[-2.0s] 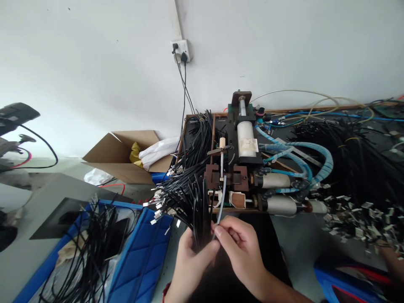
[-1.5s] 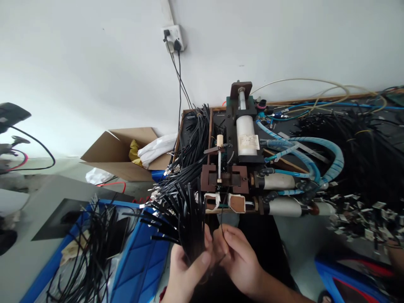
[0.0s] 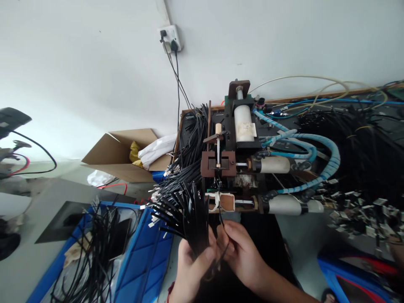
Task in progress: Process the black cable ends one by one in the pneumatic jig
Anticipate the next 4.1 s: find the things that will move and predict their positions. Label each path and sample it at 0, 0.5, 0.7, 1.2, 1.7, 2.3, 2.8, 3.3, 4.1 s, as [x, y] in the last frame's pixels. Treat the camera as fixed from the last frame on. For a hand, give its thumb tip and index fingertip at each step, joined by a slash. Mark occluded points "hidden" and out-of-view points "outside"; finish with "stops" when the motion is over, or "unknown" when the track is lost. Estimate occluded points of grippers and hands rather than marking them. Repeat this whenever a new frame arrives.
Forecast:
bundle of black cables: [194, 227] [196, 233] [197, 236] [198, 231] [187, 226] [189, 223] [180, 232] [189, 231] [203, 229]
right hand: [224, 225]/[227, 244] [204, 247]/[216, 259] [213, 243]/[210, 250] [213, 234]/[214, 242] [220, 223]/[217, 230] [220, 219]/[219, 228] [218, 222]/[215, 231] [208, 238]/[208, 247] [215, 230]/[215, 243]

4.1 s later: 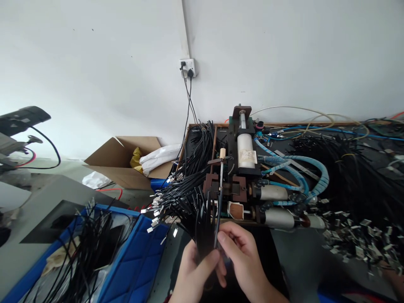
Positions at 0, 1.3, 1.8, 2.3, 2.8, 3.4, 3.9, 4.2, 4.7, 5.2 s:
bundle of black cables: [204, 233] [191, 227] [192, 229] [201, 245] [199, 238] [197, 231] [197, 229] [187, 238] [201, 238] [189, 230]
left hand: [218, 248]/[218, 250] [209, 241]/[213, 255] [208, 243]/[209, 259] [222, 270]/[223, 290] [216, 250]/[212, 257] [214, 245]/[212, 253] [210, 244]/[211, 252] [205, 266]/[210, 274] [217, 252]/[215, 259] [205, 246]/[204, 252]
right hand: [218, 231]/[215, 246] [224, 220]/[222, 234] [221, 220]/[220, 235] [202, 252]/[214, 258] [225, 233]/[223, 250] [228, 228]/[228, 246] [225, 225]/[226, 241] [215, 232]/[217, 249] [217, 241]/[211, 245] [220, 229]/[217, 236]

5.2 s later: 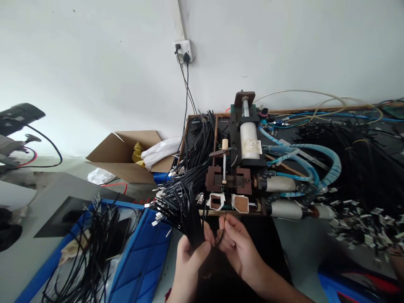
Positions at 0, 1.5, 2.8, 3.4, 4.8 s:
bundle of black cables: [193, 225] [206, 237] [202, 221] [198, 226] [192, 226]
left hand: [209, 240]/[209, 245] [219, 258]/[221, 241] [215, 233]/[212, 231] [212, 241]/[211, 235] [207, 251]/[210, 251]
right hand: [224, 223]/[221, 229] [221, 237]/[216, 247] [223, 220]/[219, 235] [218, 222]/[218, 241] [221, 229]/[218, 234]

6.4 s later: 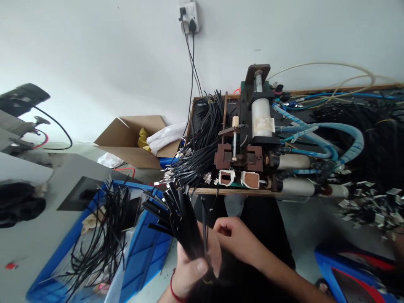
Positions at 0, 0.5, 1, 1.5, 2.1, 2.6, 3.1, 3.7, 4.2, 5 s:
bundle of black cables: hidden [207, 207] [202, 198] [212, 198] [210, 197] [211, 203] [208, 196] [209, 194] [209, 194] [214, 198]
right hand: [208, 235]/[220, 242] [221, 218]/[223, 230] [225, 202]/[219, 213] [235, 195]/[237, 215] [234, 192]/[233, 212] [218, 211]/[222, 218] [234, 198]/[232, 208] [235, 196]/[236, 209] [234, 196]/[233, 207] [231, 207]/[230, 211]

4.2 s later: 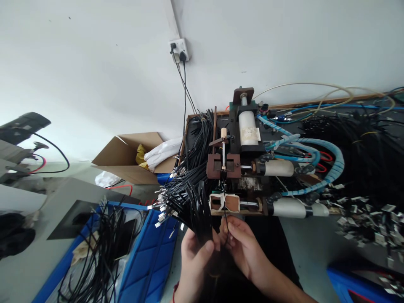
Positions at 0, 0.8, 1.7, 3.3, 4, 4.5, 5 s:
bundle of black cables: [200, 222] [206, 225] [205, 226] [182, 227] [191, 217] stops
left hand: [213, 241]/[213, 242] [221, 241]/[215, 228] [218, 247]/[215, 241] [192, 256]/[202, 244] [198, 246]/[206, 240] [197, 246]/[205, 239] [198, 243]/[204, 238]
right hand: [227, 223]/[227, 234] [222, 238]/[221, 242] [228, 219]/[233, 234] [230, 231]/[230, 244] [230, 224]/[229, 235] [226, 222]/[226, 234] [229, 223]/[227, 235]

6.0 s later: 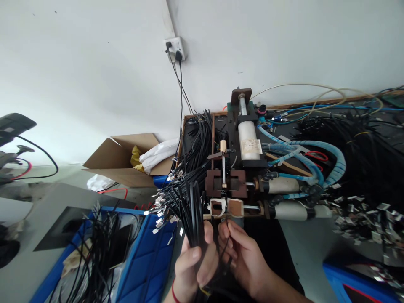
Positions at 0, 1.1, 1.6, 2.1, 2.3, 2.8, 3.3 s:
bundle of black cables: [193, 220] [203, 231] [194, 233] [198, 229] [197, 228] [197, 229] [201, 231]
left hand: [199, 247]/[207, 246] [222, 248]/[223, 253] [212, 255]/[215, 248] [215, 253]/[214, 250] [214, 251]/[214, 248] [213, 248]/[218, 253] [221, 246]/[215, 241]
right hand: [225, 225]/[227, 238] [226, 237]/[225, 254] [225, 223]/[222, 232] [224, 218]/[223, 231] [224, 218]/[223, 232] [225, 219]/[224, 233] [224, 247]/[219, 247]

